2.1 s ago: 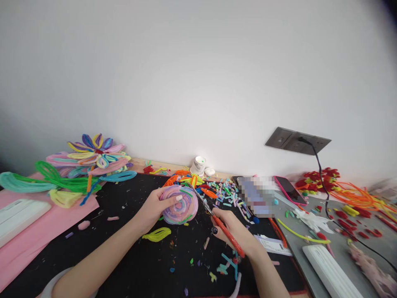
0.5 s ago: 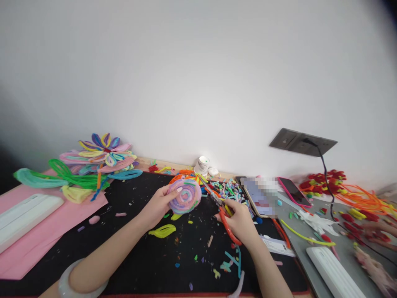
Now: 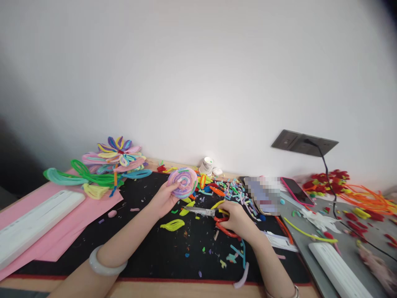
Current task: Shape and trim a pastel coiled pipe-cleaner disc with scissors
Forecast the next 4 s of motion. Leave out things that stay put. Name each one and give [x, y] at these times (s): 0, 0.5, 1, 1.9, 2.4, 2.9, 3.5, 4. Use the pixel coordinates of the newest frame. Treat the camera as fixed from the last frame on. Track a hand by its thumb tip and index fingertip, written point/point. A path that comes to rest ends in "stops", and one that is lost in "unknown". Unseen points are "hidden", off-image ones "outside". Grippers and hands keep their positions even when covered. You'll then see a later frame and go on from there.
pastel coiled pipe-cleaner disc: [183, 182] [204, 205] [208, 204] [196, 198] [174, 175] [180, 181] [199, 188] [207, 201]
scissors with red and yellow handles: [215, 214] [221, 234] [221, 234] [221, 234] [221, 234] [211, 220] [221, 228] [221, 228]
left hand: [183, 181]/[183, 176] [205, 203]/[211, 199] [201, 195]/[204, 202] [199, 200]/[196, 196] [177, 175]/[175, 172] [184, 183]/[181, 177] [190, 186]/[195, 181] [178, 176]/[187, 170]
right hand: [222, 220]/[217, 214] [214, 205]/[216, 213] [220, 200]/[218, 209] [202, 202]/[202, 202] [227, 210]/[229, 215] [234, 223]/[222, 216] [208, 187]/[209, 189] [215, 198]/[217, 198]

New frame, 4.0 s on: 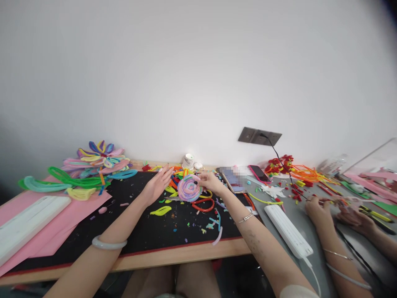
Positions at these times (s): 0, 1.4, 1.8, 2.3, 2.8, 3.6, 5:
pastel coiled pipe-cleaner disc: [189, 189] [187, 199] stops
left hand: [163, 170]/[170, 165] [155, 160]/[162, 156] [158, 160]/[163, 155] [158, 161]/[161, 157] [156, 164]/[159, 159] [154, 167]/[158, 161] [156, 170]/[163, 167]
right hand: [195, 184]/[197, 184] [228, 206]/[227, 208] [225, 211]/[224, 214] [226, 211]/[220, 209] [223, 195]/[217, 188] [224, 198]/[218, 195] [225, 203]/[218, 200]

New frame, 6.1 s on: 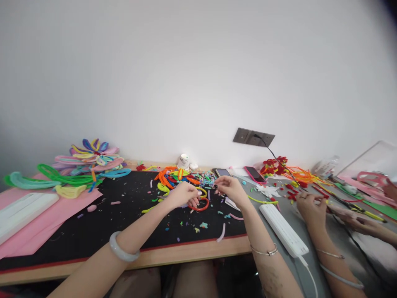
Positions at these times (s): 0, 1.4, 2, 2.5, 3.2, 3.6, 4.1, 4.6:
thin pink pipe-cleaner offcut: [236, 218] [236, 218] [227, 209] [225, 186] hidden hidden hidden hidden
left hand: [205, 194]/[199, 200] [184, 184]/[187, 181] [185, 180]/[187, 178] [184, 178]/[186, 175] [177, 180]/[180, 179] [175, 185]/[176, 181] [177, 196]/[180, 182] [178, 186]/[178, 191]
right hand: [220, 187]/[216, 185] [220, 182]/[214, 180] [233, 213]/[227, 212] [228, 198]/[222, 197] [225, 217]/[218, 218] [220, 178]/[215, 178] [191, 191]/[191, 190] [189, 190]/[193, 193]

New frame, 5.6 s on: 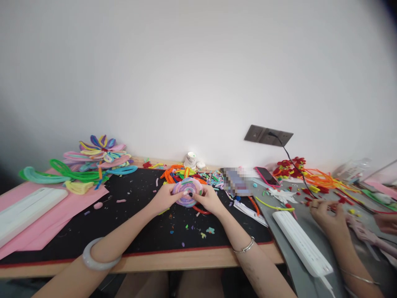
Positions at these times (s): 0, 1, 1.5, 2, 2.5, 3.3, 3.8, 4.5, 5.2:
pastel coiled pipe-cleaner disc: [188, 192] [190, 190] [190, 185] [209, 175] [209, 176] [185, 195] [181, 198] [184, 197] [186, 193]
left hand: [188, 193]/[186, 194] [187, 191]/[187, 190] [185, 188]/[184, 188] [173, 185]/[168, 189] [163, 213]/[160, 208] [179, 186]/[181, 187] [180, 187]/[179, 196] [182, 190]/[173, 196] [184, 192]/[177, 201]
right hand: [191, 194]/[189, 194] [194, 191]/[191, 187] [198, 185]/[198, 187] [217, 175]/[216, 180] [219, 175]/[217, 180] [195, 190]/[196, 193] [192, 193]/[194, 198] [194, 192]/[197, 195] [191, 195]/[191, 192]

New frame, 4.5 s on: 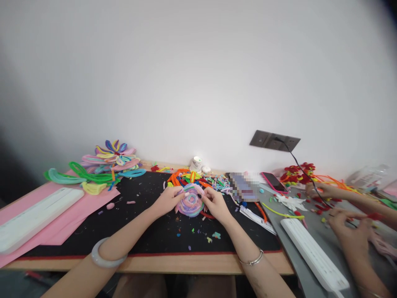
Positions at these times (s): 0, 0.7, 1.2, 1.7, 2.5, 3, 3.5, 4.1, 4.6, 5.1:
pastel coiled pipe-cleaner disc: [190, 200] [193, 196] [194, 194] [192, 194] [197, 187] [191, 192] [183, 195] [182, 193] [187, 198] [184, 198]
scissors with red and yellow handles: [205, 211] [205, 211] [205, 211] [205, 211] [205, 211] [205, 211] [202, 211] [216, 197] [208, 200] [206, 201]
left hand: [189, 193]/[180, 199] [190, 195]/[184, 204] [192, 198]/[189, 202] [192, 196]/[191, 198] [182, 178]/[195, 187] [192, 190]/[189, 186] [185, 184]/[174, 186] [182, 178]/[182, 180] [185, 184]/[186, 182] [182, 185]/[182, 181]
right hand: [200, 195]/[203, 199] [198, 198]/[197, 195] [197, 198]/[198, 196] [197, 196]/[197, 196] [206, 193]/[204, 195] [218, 189]/[213, 184] [219, 213]/[214, 210] [213, 200]/[218, 196] [211, 204]/[213, 195] [206, 204]/[210, 199]

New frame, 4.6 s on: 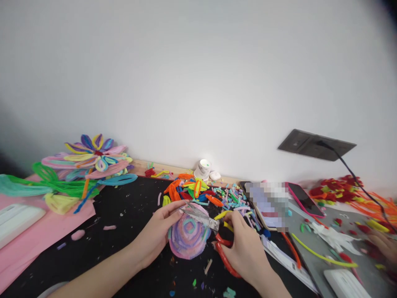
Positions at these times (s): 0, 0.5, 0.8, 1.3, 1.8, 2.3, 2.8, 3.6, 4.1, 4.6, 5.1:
pastel coiled pipe-cleaner disc: [189, 231] [184, 230] [185, 226] [188, 222] [187, 222] [186, 220] [191, 225] [190, 224] [189, 219] [189, 218] [192, 227]
scissors with red and yellow handles: [218, 227] [214, 225] [213, 224] [212, 220] [209, 221] [212, 219] [213, 224] [211, 225] [209, 221] [209, 219] [213, 220]
left hand: [186, 209]/[189, 201] [182, 208]/[183, 200] [180, 208]/[181, 198] [182, 207]/[186, 198] [181, 206]/[184, 196] [180, 204]/[181, 192] [185, 210]/[186, 193] [184, 209]/[186, 191] [183, 206]/[185, 193] [183, 206]/[186, 197] [188, 213]/[191, 200]
right hand: [222, 238]/[225, 226] [214, 234]/[220, 228] [212, 234]/[218, 227] [209, 232]/[217, 225] [203, 236]/[215, 229] [201, 252]/[219, 228] [202, 260]/[220, 234] [204, 246]/[218, 234] [204, 237]/[216, 232] [204, 233]/[217, 231] [201, 241]/[220, 230]

